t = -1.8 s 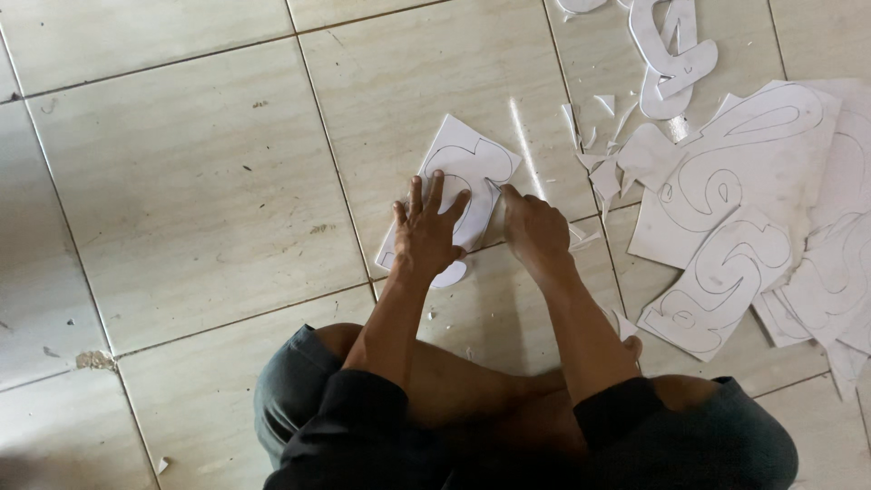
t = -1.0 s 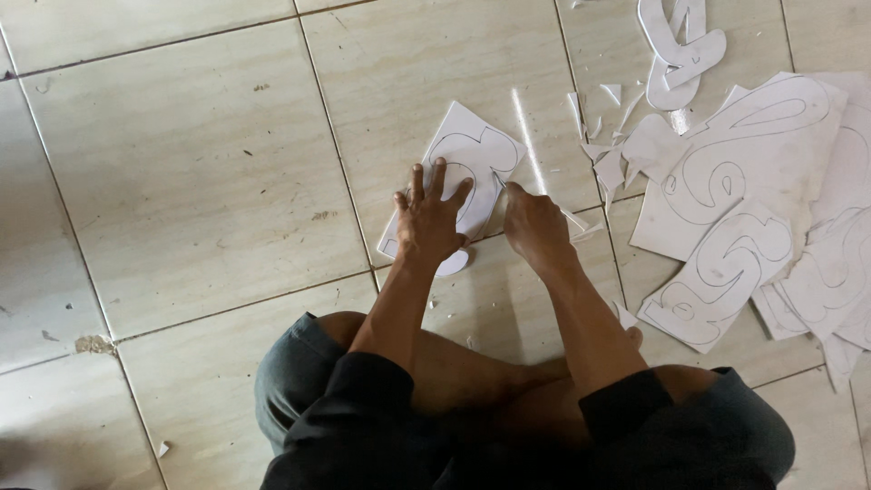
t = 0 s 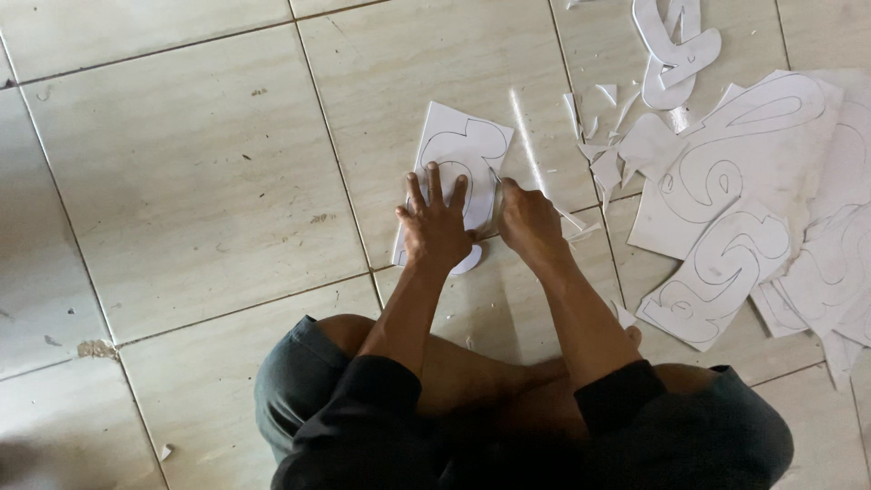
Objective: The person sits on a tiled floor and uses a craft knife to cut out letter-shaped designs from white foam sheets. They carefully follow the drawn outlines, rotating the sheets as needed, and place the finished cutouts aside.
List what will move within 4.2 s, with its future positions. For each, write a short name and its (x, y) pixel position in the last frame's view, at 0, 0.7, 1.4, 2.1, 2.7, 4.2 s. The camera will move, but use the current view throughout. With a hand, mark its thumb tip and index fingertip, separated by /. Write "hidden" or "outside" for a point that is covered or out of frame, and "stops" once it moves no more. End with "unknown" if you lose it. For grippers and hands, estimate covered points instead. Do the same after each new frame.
right hand: (510, 203)/(505, 197) (508, 201)/(504, 196) (508, 212)/(507, 211) (516, 192)/(513, 181) (499, 188)/(495, 181) (508, 204)/(504, 202)

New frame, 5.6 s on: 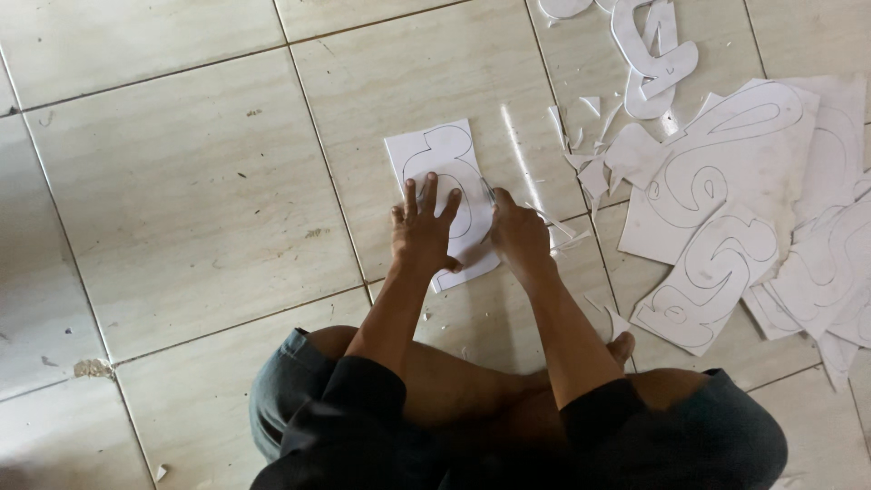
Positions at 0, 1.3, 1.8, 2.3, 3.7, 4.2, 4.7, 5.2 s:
craft knife: (490, 192) (496, 201) (496, 201) (499, 207) (504, 229) (505, 233) (503, 243) (494, 193)
left hand: (459, 272)/(457, 192) (470, 258)/(458, 191) (461, 300)/(464, 210) (463, 299)/(464, 207) (459, 297)/(466, 209) (457, 296)/(466, 209) (462, 299)/(463, 209) (465, 301)/(466, 208)
right hand: (498, 211)/(494, 197) (504, 229)/(503, 211) (509, 224)/(501, 208) (512, 233)/(507, 216) (509, 251)/(510, 235) (508, 252)/(510, 234) (502, 267)/(502, 243) (502, 211)/(496, 189)

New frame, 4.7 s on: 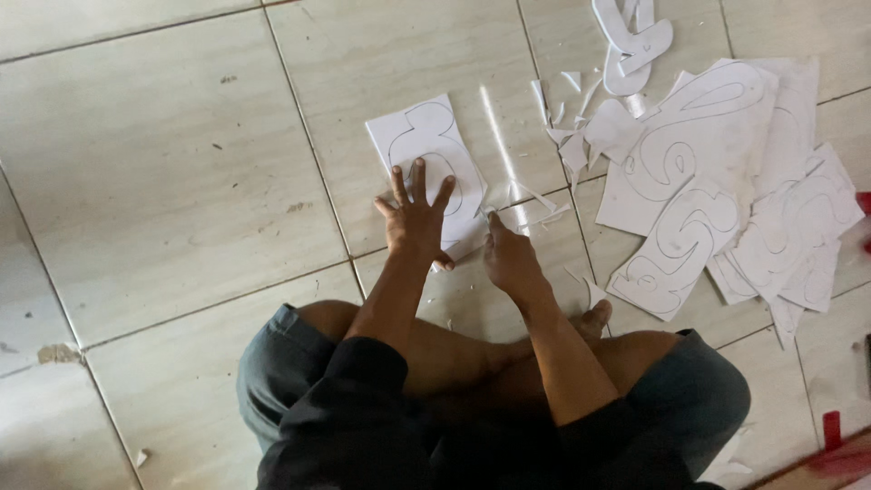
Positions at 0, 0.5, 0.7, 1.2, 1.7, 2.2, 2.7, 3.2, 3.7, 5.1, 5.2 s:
white foam sheet with letter outline: (427, 178) (430, 180) (430, 178) (430, 176) (430, 175) (432, 181) (440, 183) (388, 155) stops
craft knife: (489, 216) (480, 167) (479, 166) (486, 178) (491, 202) (511, 191) (547, 170) (491, 165) (452, 182) (455, 187) (457, 188)
left hand: (448, 271)/(449, 181) (452, 274)/(453, 181) (451, 272)/(453, 180) (452, 271)/(453, 180) (449, 269)/(453, 178) (451, 272)/(453, 182) (409, 255)/(441, 200) (396, 201)/(412, 154) (422, 198)/(418, 145) stops
right hand: (488, 239)/(487, 217) (488, 184)/(481, 163) (489, 185)/(480, 164) (497, 202)/(491, 186) (497, 224)/(497, 203) (504, 205)/(508, 189) (540, 183)/(547, 165) (492, 181)/(487, 166) (458, 202)/(453, 182) (474, 213)/(464, 193) (478, 217)/(467, 192)

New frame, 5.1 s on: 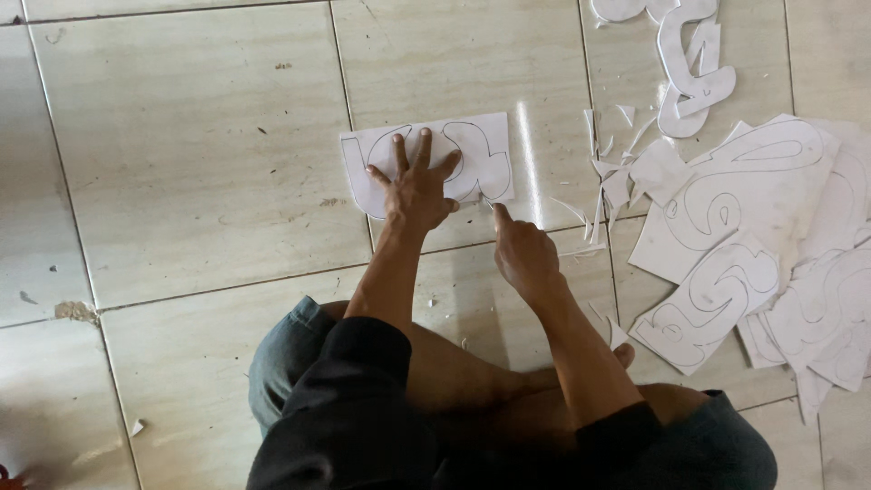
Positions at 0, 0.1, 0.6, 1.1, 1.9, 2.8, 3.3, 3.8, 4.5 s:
craft knife: (491, 206) (493, 207) (489, 200) (484, 193) (499, 224) (484, 194) (484, 194) (532, 216) (541, 198)
left hand: (455, 208)/(457, 157) (455, 208)/(458, 156) (453, 210)/(460, 158) (453, 207)/(459, 156) (453, 207)/(459, 155) (452, 206)/(458, 155) (454, 206)/(459, 153) (453, 217)/(440, 128) (428, 228)/(421, 142)
right hand: (507, 235)/(499, 213) (511, 239)/(502, 213) (495, 223)/(491, 202) (491, 218)/(488, 199) (514, 257)/(509, 233) (490, 216)/(487, 197) (492, 219)/(491, 199) (526, 229)/(522, 220) (535, 204)/(530, 193)

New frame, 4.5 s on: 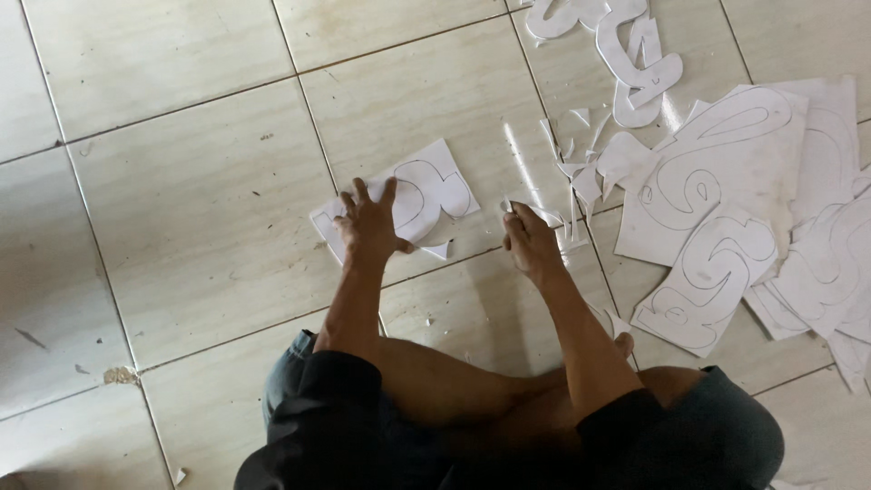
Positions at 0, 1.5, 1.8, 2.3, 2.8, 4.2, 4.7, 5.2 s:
craft knife: (509, 208) (472, 201) (470, 201) (473, 204) (472, 211) (468, 196) (469, 199) (491, 241)
left hand: (410, 254)/(391, 179) (453, 236)/(440, 182) stops
right hand: (502, 215)/(500, 205) (481, 219)/(475, 197) (480, 230)/(475, 199) (481, 235)/(477, 205) (483, 232)/(476, 213) (477, 213)/(473, 196) (475, 218)/(474, 200) (498, 263)/(495, 248)

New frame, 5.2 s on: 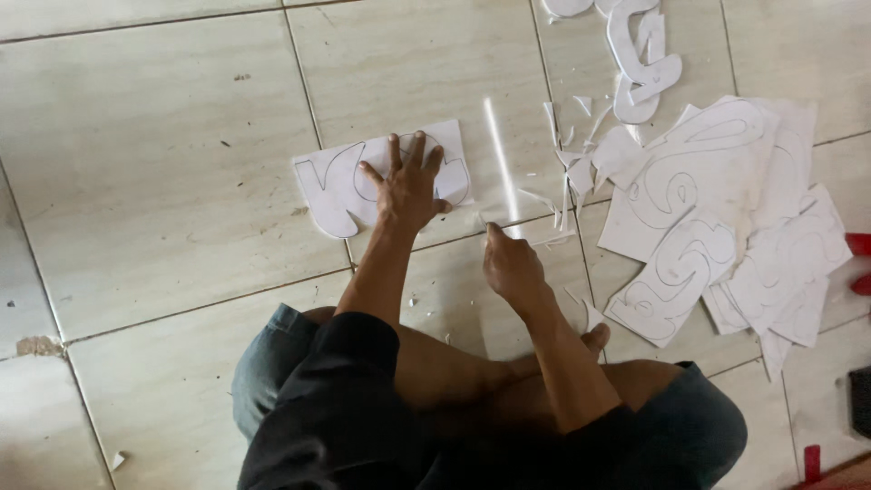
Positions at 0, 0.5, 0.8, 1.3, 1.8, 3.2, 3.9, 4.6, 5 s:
white foam sheet with letter outline: (384, 176) (389, 179) (400, 202) (400, 202) (400, 200) (409, 211) (406, 207) stops
craft knife: (486, 225) (484, 195) (488, 190) (485, 184) (482, 179) (484, 200) (483, 180) stops
left hand: (445, 209)/(440, 152) (444, 199)/(427, 140) (454, 206)/(417, 154) (454, 201)/(453, 166) stops
right hand: (493, 248)/(489, 232) (484, 209)/(481, 193) (490, 203)/(487, 185) (490, 199)/(485, 185) (492, 198)/(489, 183) (487, 216)/(484, 209) (488, 192)/(488, 185) (496, 192)/(490, 182) (496, 195)/(490, 184)

